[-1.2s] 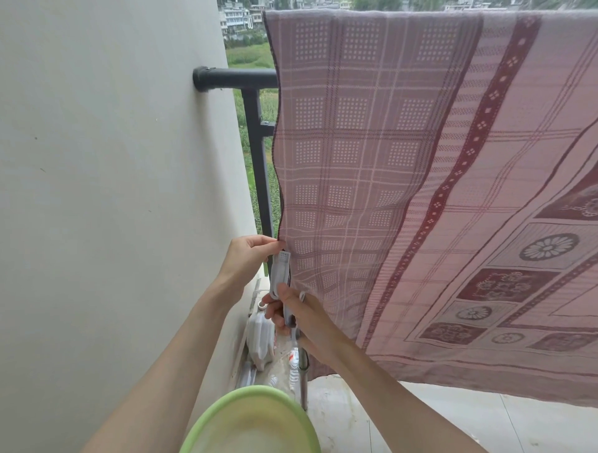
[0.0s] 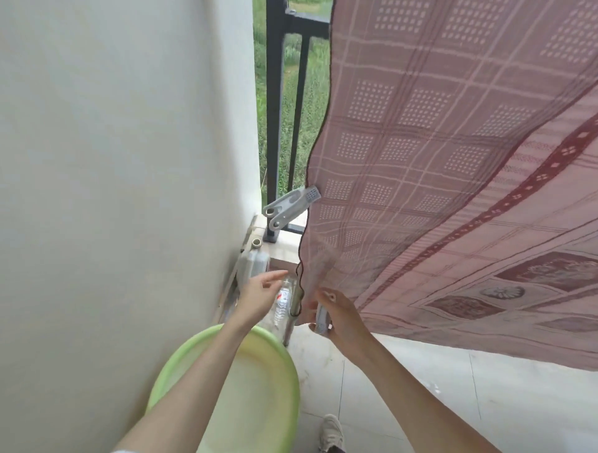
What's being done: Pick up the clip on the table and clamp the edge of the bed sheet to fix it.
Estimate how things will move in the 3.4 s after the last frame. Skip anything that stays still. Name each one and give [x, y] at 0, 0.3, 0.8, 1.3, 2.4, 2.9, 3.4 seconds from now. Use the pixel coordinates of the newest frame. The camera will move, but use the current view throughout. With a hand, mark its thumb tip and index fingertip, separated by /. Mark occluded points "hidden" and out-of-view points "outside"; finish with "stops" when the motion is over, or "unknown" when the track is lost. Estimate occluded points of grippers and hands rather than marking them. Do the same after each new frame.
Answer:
large gray plastic clip: [322, 316] [319, 296] [312, 293] [321, 322] [290, 304] [287, 300] [289, 294]
pink patterned bed sheet: [453, 187] [422, 211] [409, 231] [415, 234] [401, 235] [396, 235] [397, 238]
left hand: [279, 282]/[288, 271] [296, 274]/[305, 273] [288, 284]/[295, 282] [296, 281]/[296, 276] [295, 278]/[291, 278] [296, 275]/[292, 281] [295, 272]/[287, 284]
right hand: [314, 294]/[311, 295] [301, 294]/[312, 290] [301, 284]/[306, 299] [312, 300]/[312, 297] [292, 313]/[282, 319] [286, 308]/[278, 309] [284, 301]/[267, 304]

